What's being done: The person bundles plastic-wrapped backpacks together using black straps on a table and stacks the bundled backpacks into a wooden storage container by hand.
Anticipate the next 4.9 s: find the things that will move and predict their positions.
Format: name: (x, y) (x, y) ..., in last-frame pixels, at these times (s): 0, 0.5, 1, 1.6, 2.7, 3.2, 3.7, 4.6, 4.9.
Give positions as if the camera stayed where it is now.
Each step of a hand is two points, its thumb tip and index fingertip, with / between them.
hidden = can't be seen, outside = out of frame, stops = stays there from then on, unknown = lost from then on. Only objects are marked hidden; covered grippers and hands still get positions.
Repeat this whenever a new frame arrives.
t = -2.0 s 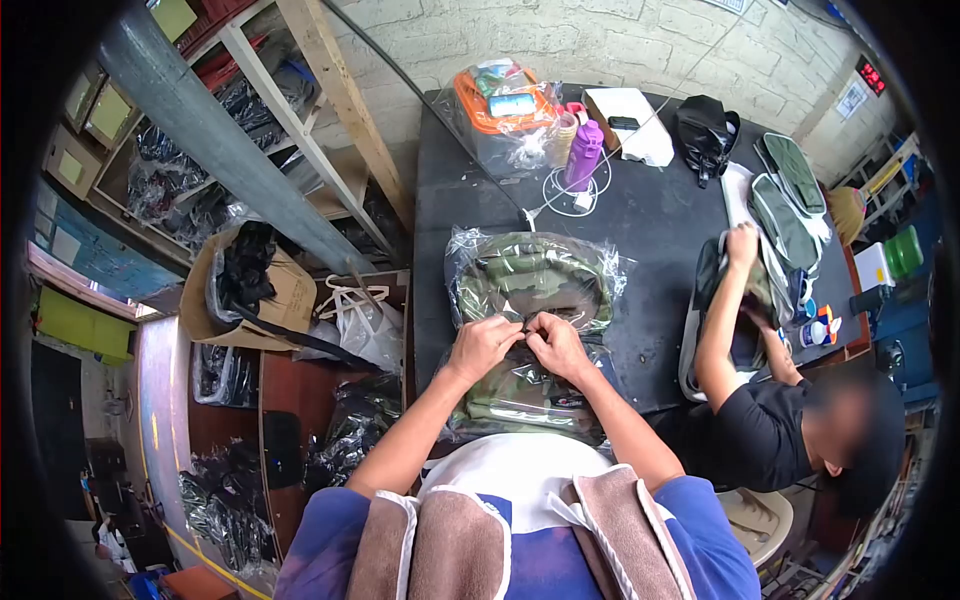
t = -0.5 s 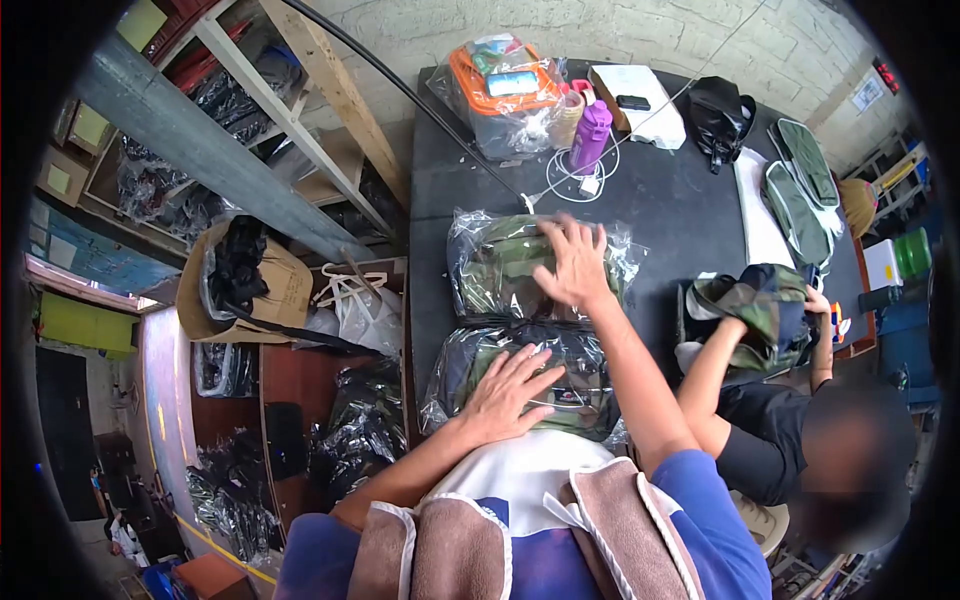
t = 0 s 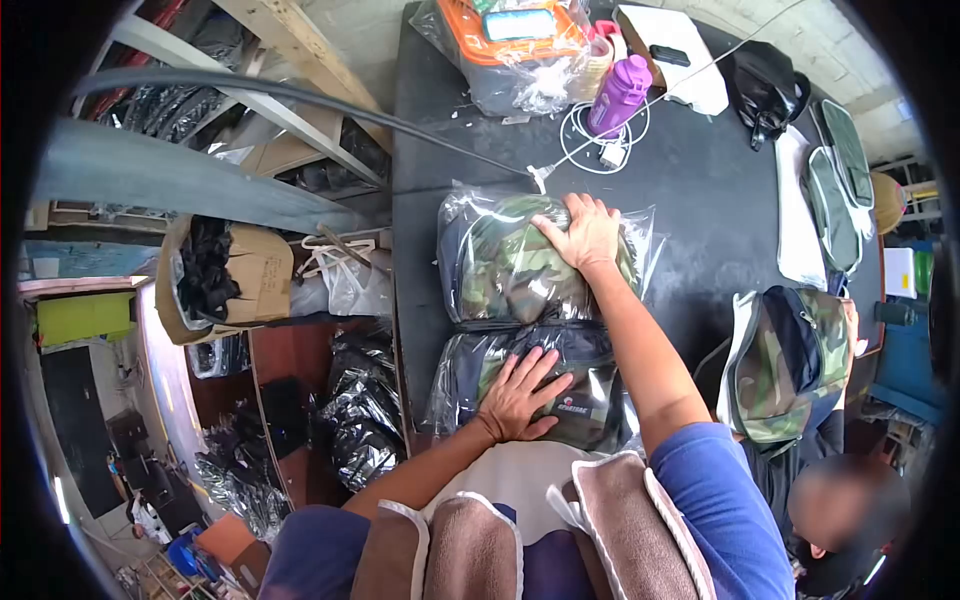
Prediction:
strapped bundle of wrapped camouflage backpacks: (535, 322) (531, 312) (505, 330) (480, 417) (224, 577) (248, 395) stops
long black strap: (295, 319) (295, 319) (295, 319) (295, 319) (295, 319) (295, 319) (295, 319) (340, 391) (328, 421)
open cardboard box: (225, 277) (225, 277) (225, 277) (225, 277) (225, 277) (225, 277) (225, 277) (216, 298) (187, 392)
clear plastic bag of black straps: (202, 270) (202, 270) (202, 270) (202, 270) (202, 270) (202, 270) (202, 270) (226, 289) (206, 384)
left hand: (559, 419)/(568, 376) (561, 403)/(568, 363) (561, 414)/(567, 369) (464, 514)/(432, 494) (300, 547)/(306, 526) (400, 508)/(404, 503) (239, 372)/(244, 367) (389, 495)/(387, 490) (331, 550)/(340, 538)
right hand: (532, 220)/(566, 204) (541, 222)/(567, 200) (541, 215)/(567, 187) (481, 422)/(512, 407) (288, 582)/(275, 580) (427, 432)/(427, 420) (395, 390)/(403, 385) (392, 386)/(402, 381) (276, 415)/(287, 446)

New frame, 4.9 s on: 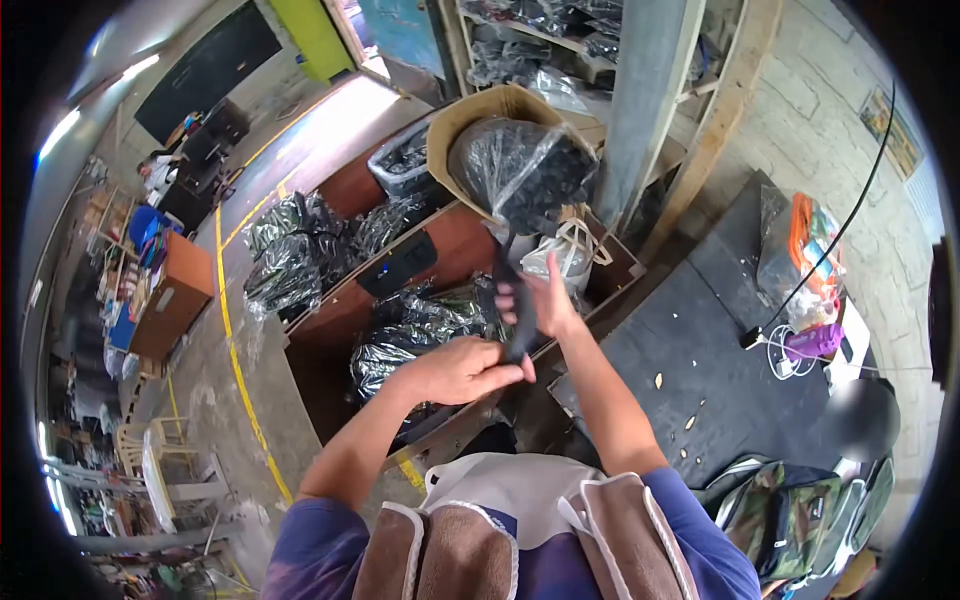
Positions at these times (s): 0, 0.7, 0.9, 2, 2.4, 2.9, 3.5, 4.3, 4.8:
long black strap: (518, 307) (619, 309) (606, 314) (581, 285) (589, 289) (529, 344) (562, 393) (367, 522) (445, 435)
open cardboard box: (502, 153) (522, 204) (526, 198) (529, 150) (530, 128) (531, 128) (529, 138) stops
clear plastic bag of black straps: (521, 172) (512, 224) (512, 224) (538, 175) (554, 130) (555, 118) stops
left hand: (517, 376)/(524, 377) (516, 142)/(528, 141) (528, 114)/(534, 121) (494, 174)/(494, 181) (514, 141)/(521, 146) (528, 130)/(524, 145) (575, 218)/(585, 196) (463, 477)/(471, 466) (391, 440)/(390, 439)
right hand: (542, 256)/(506, 279) (660, 287)/(653, 284) (594, 315)/(608, 309) (582, 177)/(583, 206) (583, 281)/(581, 296) (522, 353)/(521, 363) (583, 352)/(584, 345) (455, 465)/(457, 461) (539, 390)/(542, 391)

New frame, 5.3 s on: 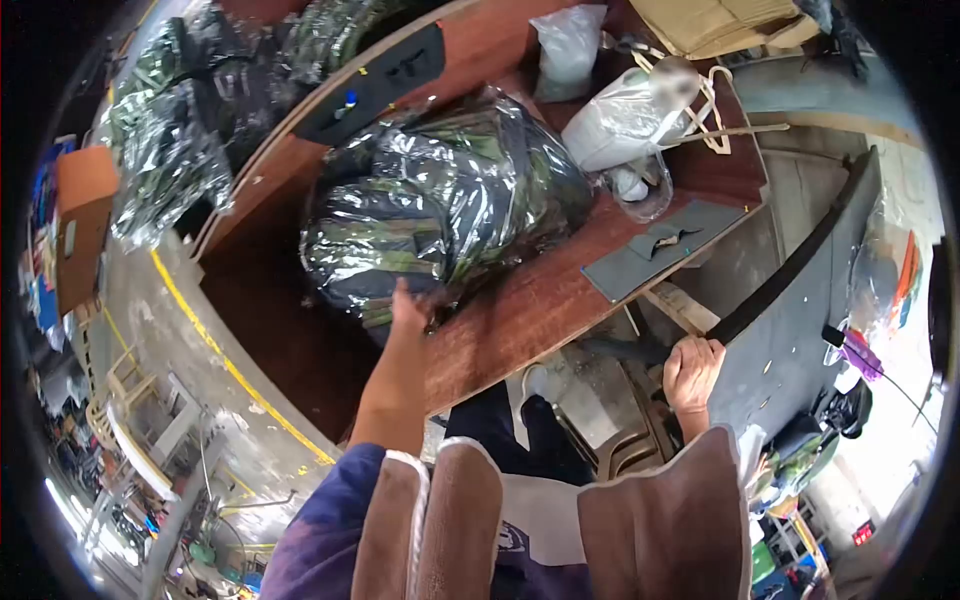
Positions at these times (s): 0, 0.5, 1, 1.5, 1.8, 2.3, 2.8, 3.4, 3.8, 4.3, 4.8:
long black strap: (627, 351) (635, 340) hidden hidden hidden (765, 338) (732, 331) (700, 324) stops
plastic-wrapped camouflage backpack: (378, 240) (371, 264) (724, 364) (718, 387) (796, 489) (779, 433) (750, 400) stops
plastic-wrapped camouflage backpack: hidden hidden (378, 282) (378, 282) (378, 282) (378, 282) (378, 282) (378, 282) (381, 268) (364, 330) (799, 502)
left hand: (396, 274)/(411, 281) (364, 286)/(366, 286) (693, 471)/(694, 441) (715, 449)/(732, 434) (632, 395)/(626, 363) (794, 388)/(784, 384) (756, 360)/(751, 332) (461, 345)/(454, 335) (420, 297)/(430, 279) (358, 344)/(359, 340) outside
right hand: (679, 348)/(680, 352) (671, 341)/(683, 353) (707, 417)/(711, 367) (748, 401)/(754, 379) (843, 496)/(852, 480) (820, 448)/(815, 433) (795, 448)/(806, 453) (747, 374)/(782, 366) (752, 374)/(780, 369) (747, 376)/(783, 371) (729, 525)/(791, 510)

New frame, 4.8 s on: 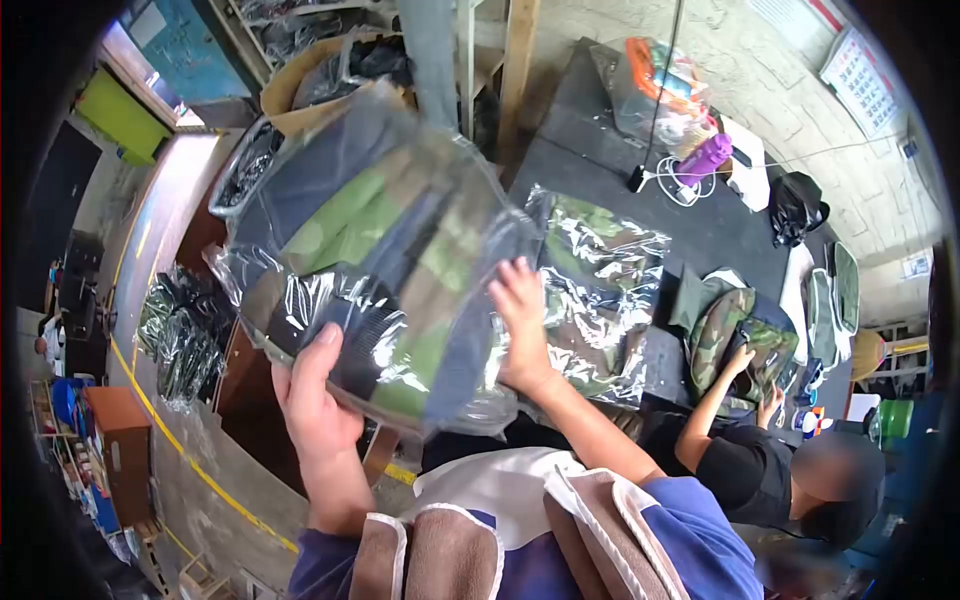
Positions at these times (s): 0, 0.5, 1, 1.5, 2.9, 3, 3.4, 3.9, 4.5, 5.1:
plastic-wrapped camouflage backpack: (382, 262) (610, 262) (573, 287) (554, 257) stops
plastic-wrapped camouflage backpack: hidden (344, 365) (344, 365) (334, 336) (470, 231) (541, 233) (598, 286) (592, 271) stops
plastic-wrapped camouflage backpack: hidden hidden hidden hidden hidden hidden (359, 320) (359, 320) (361, 308) (361, 290)
left hand: (315, 335)/(318, 295) (538, 285)/(509, 281) (521, 329)/(496, 335) (377, 347)/(371, 356) (383, 237)/(411, 228) (431, 228)/(464, 223) (539, 284)/(536, 272) (436, 294)/(426, 305) (396, 326)/(402, 319) (367, 301)/(368, 300)
right hand: (472, 347)/(490, 282) (688, 262)/(693, 257) (568, 269)/(602, 245) (574, 271)/(593, 251) (594, 271)/(601, 243) (639, 296)/(670, 263) (640, 346)/(673, 324) (571, 261)/(605, 238) (640, 312)/(662, 290) (570, 257)/(601, 236)

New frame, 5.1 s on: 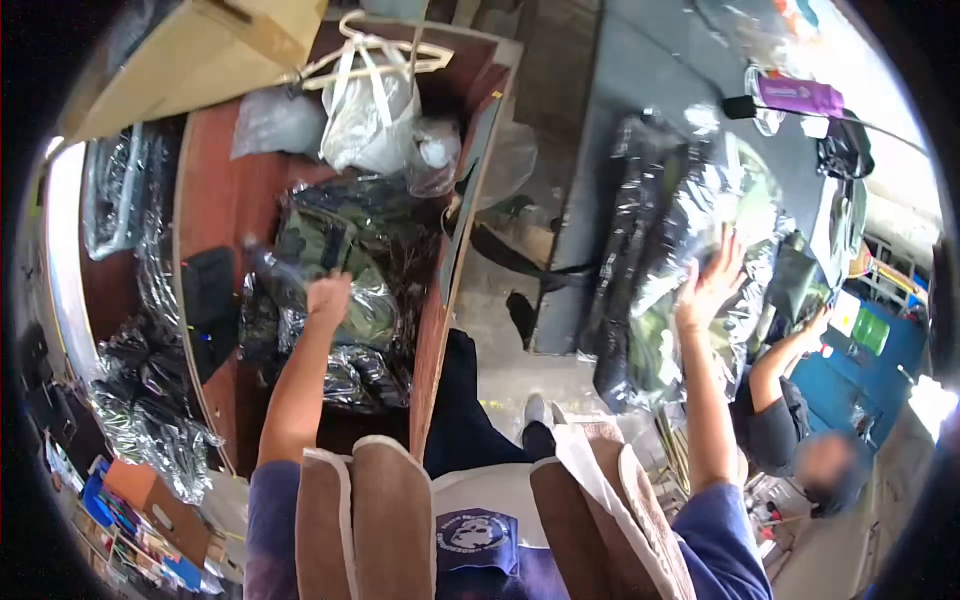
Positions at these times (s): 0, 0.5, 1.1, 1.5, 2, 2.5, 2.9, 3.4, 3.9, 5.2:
plastic-wrapped camouflage backpack: (327, 277) (420, 493) (776, 344) (722, 304) (707, 266) (707, 266) (707, 266) (707, 266) (707, 266) hidden
plastic-wrapped camouflage backpack: hidden hidden hidden (329, 263) (329, 263) (329, 263) (338, 252) (314, 296) (884, 508) (714, 293)
left hand: (342, 288)/(341, 286) outside/(246, 596) (789, 243)/(747, 226) (706, 270)/(681, 265) (412, 308)/(408, 309) (384, 255)/(384, 224) (379, 262)/(382, 256) (275, 343)/(276, 339) unknown
right hand: (687, 255)/(728, 227) (694, 262)/(740, 235) (784, 419)/(779, 407) (766, 442)/(756, 436) (672, 295)/(743, 257) (711, 308)/(747, 282) (707, 314)/(745, 288) (670, 280)/(736, 245) (834, 536)/(884, 503) (775, 277)/(758, 271)

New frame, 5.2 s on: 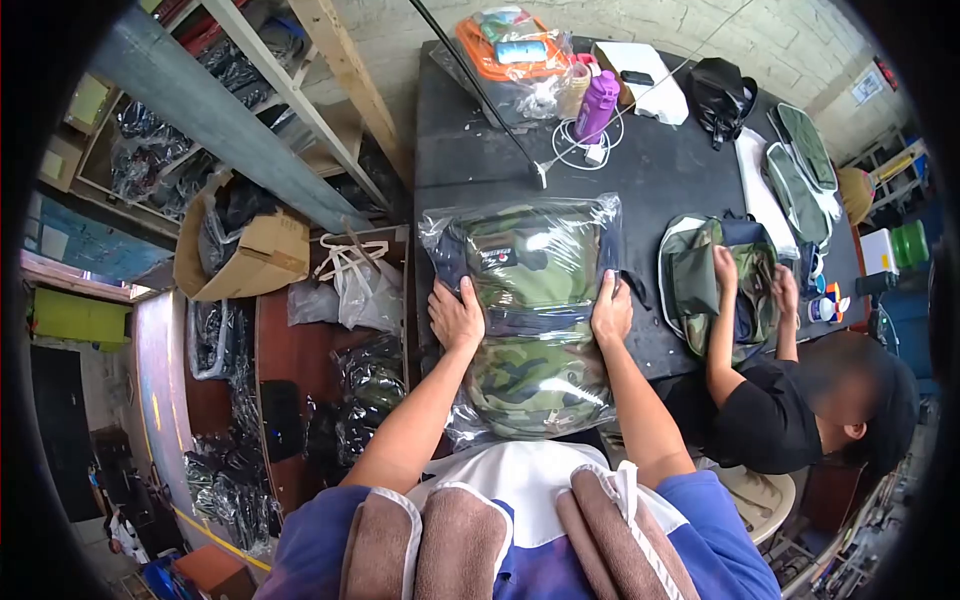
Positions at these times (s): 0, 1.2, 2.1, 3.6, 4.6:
long black strap: (636, 288) (629, 278) (495, 329) (615, 246) (535, 348)
plastic-wrapped camouflage backpack: (528, 318) (532, 302) (532, 302) (498, 281) (535, 333)
left hand: (467, 278)/(435, 278) (430, 343)/(430, 329) (564, 394)/(571, 374) (480, 270)/(464, 291) (537, 309)/(531, 310)
right hand: (609, 274)/(619, 280) (628, 283)/(633, 273) (536, 298)/(523, 312) (755, 246)/(752, 238) (519, 412)/(510, 425)

